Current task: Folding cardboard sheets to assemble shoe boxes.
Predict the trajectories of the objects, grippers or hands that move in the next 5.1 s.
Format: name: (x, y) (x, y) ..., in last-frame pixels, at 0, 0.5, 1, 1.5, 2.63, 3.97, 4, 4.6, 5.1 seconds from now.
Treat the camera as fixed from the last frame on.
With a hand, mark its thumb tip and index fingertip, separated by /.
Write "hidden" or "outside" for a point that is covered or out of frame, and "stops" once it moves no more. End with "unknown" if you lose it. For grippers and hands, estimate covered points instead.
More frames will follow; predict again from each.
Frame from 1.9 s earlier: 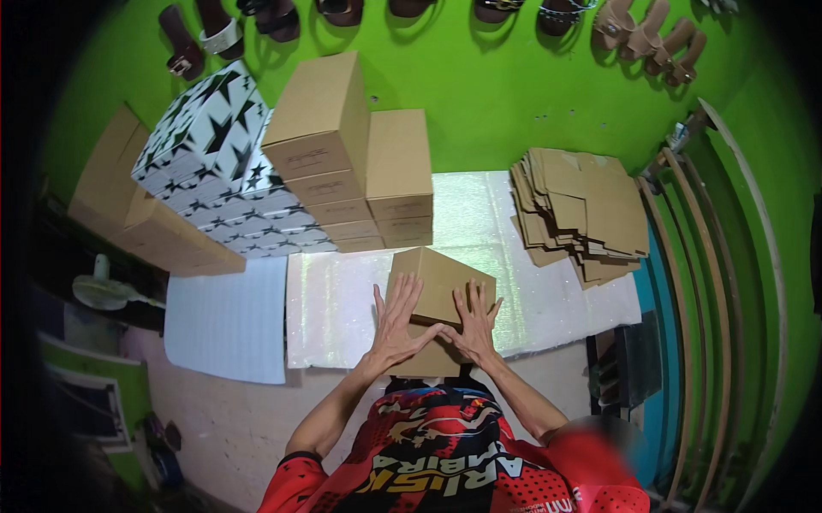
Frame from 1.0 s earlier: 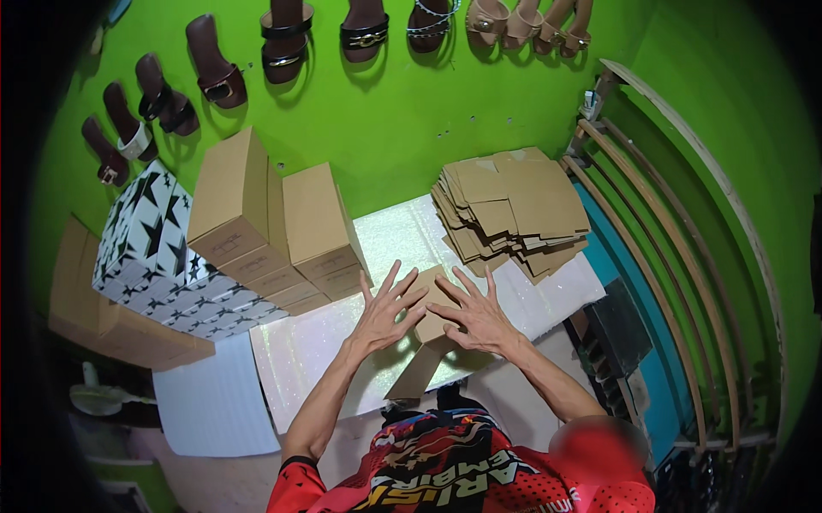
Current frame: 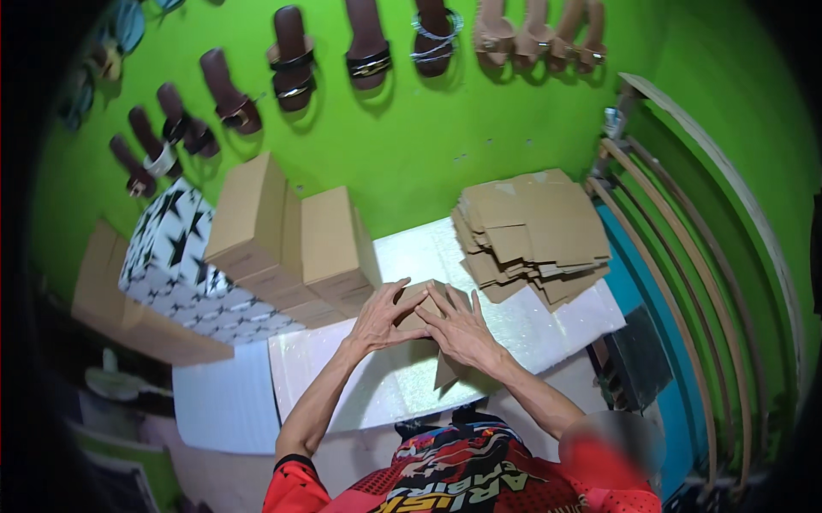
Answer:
brown cardboard shoe box: (430, 318) (389, 369) (376, 373) (370, 365) (392, 363) (388, 362) (388, 363) (386, 362) (385, 376)
left hand: (425, 337)/(425, 295) (340, 393)/(323, 379) (331, 387)/(331, 377) (348, 386)/(331, 369) (368, 372)/(346, 351) (348, 349)/(331, 334) (352, 350)/(333, 330) (412, 385)/(402, 356) (414, 411)/(415, 382)
right hand: (428, 331)/(417, 310) (340, 413)/(323, 384) (394, 414)/(372, 374) (373, 341)/(356, 321) (418, 379)/(431, 347) (418, 325)/(430, 305) (413, 324)/(423, 302) (388, 310)/(392, 295) (390, 322)/(392, 315)

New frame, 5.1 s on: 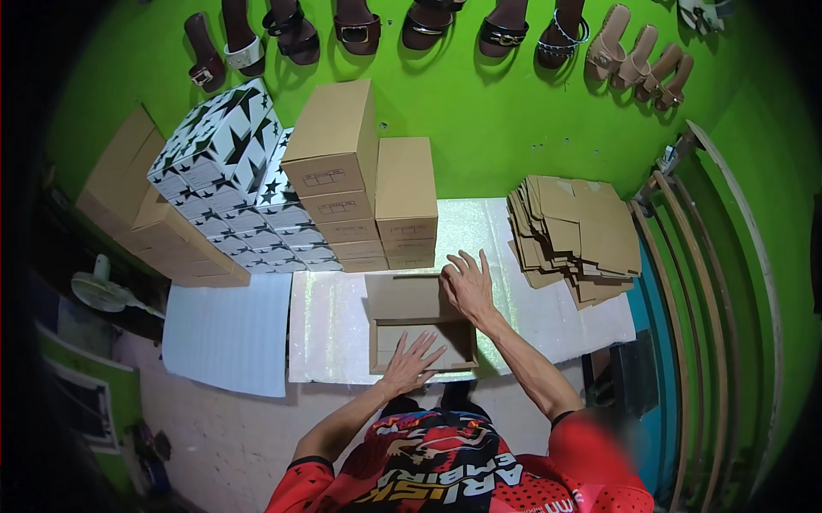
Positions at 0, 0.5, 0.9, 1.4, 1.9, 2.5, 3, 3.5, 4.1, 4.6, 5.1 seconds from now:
brown cardboard shoe box: (421, 333) (419, 319) (421, 320) (421, 316) (421, 313) (421, 313) (418, 314) (420, 317) (412, 321) (411, 311) (411, 295)
left hand: (436, 375)/(446, 346) (428, 389)/(446, 374) (404, 355)/(401, 322) (401, 345)/(404, 322) (404, 342)/(406, 318) (409, 345)/(409, 321) (411, 349)/(410, 322) (419, 353)/(418, 329) (403, 344)/(398, 320) (405, 369)/(408, 346) (408, 336)/(397, 270)
right hand: (445, 279)/(448, 273) (442, 348)/(446, 340) (436, 352)/(435, 324) (435, 348)/(433, 323) (435, 344)/(434, 320) (434, 347)/(435, 321) (428, 347)/(428, 321) (439, 328)/(452, 300) (418, 390)/(406, 365) (431, 370)/(412, 349) (427, 335)/(419, 269)

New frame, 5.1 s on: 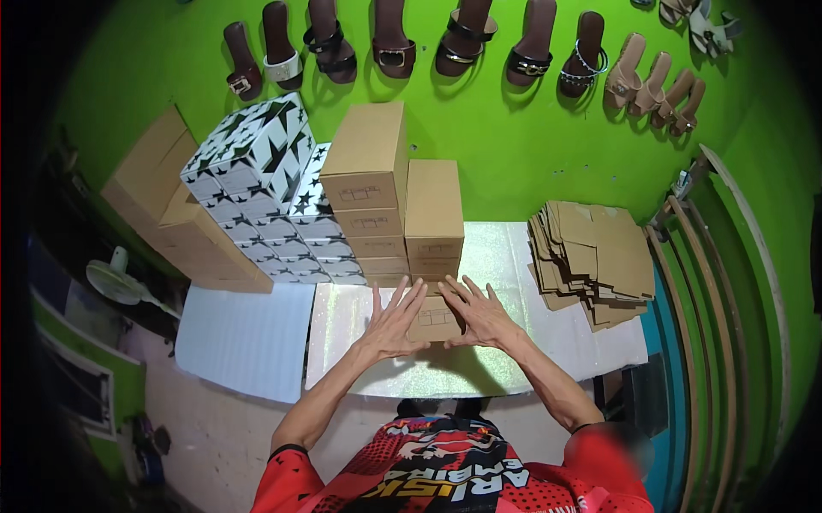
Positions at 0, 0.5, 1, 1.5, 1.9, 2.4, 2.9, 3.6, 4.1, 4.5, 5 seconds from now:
brown cardboard shoe box: (434, 312) (485, 326) (440, 196) (434, 182) (426, 180) (429, 174) (429, 182) stops
brown cardboard box blank: (608, 245) (608, 245) (608, 245) (608, 245) (608, 245) (608, 245) (608, 245) (609, 250) (598, 248) (506, 340) (461, 371)
left hand: (429, 350)/(422, 287) (467, 380)/(477, 315) (426, 265)/(441, 219) (402, 239)/(425, 208) (412, 242)/(425, 209) (415, 247)/(421, 206) (436, 277)/(442, 240) unknown
right hand: (448, 350)/(443, 286) (508, 375)/(499, 313) (459, 254)/(451, 215) (447, 229)/(443, 195) (436, 232)/(434, 191) (434, 232)/(427, 193) (465, 248)/(474, 214) (576, 271)/(596, 257) (581, 287)/(584, 285) (494, 364)/(506, 360) (463, 372)/(455, 334)

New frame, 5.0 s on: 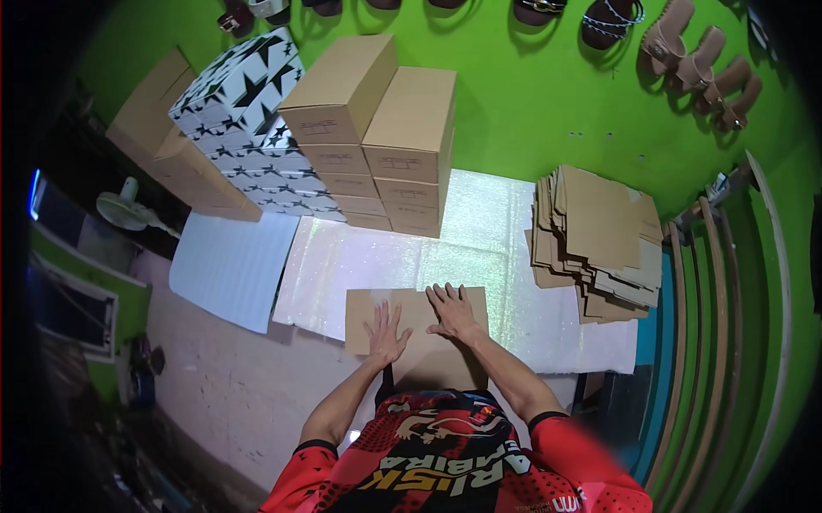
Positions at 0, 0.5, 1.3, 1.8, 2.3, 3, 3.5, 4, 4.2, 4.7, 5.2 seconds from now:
brown cardboard box blank: (424, 331) (420, 324) (434, 322) (436, 326) (450, 316) (446, 316) (448, 314) (436, 317) (437, 316) (437, 317) (436, 310)
left hand: (410, 330)/(396, 304) (381, 284)/(335, 276) (367, 289)/(360, 263) (391, 295)/(392, 260) (423, 261)/(407, 242) (431, 304)/(421, 275) (425, 302)/(418, 275) (383, 305)/(377, 280) (394, 301)/(390, 276) (380, 294)/(385, 276) (421, 317)/(416, 292)
right hand: (429, 332)/(428, 289) (431, 315)/(427, 293) (406, 345)/(407, 327) (437, 354)/(416, 334) (425, 373)/(418, 348) (453, 301)/(471, 275) (468, 337)/(489, 305) (468, 329)/(497, 298) (456, 353)/(474, 314) (450, 342)/(439, 321) (440, 311)/(439, 290)

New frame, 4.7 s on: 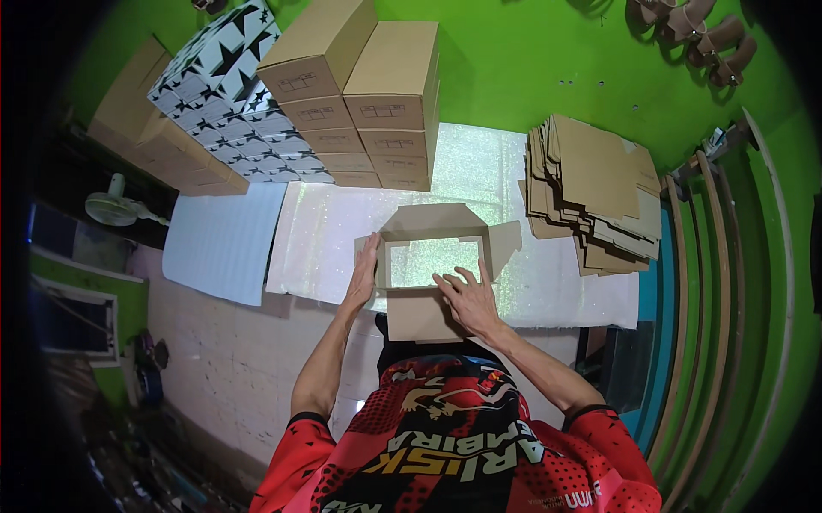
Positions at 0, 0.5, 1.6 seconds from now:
left hand: (373, 250)/(377, 233) (417, 273)/(410, 247) (431, 309)/(420, 267)
right hand: (448, 297)/(435, 275) (436, 266)/(434, 243) (439, 297)/(441, 264)

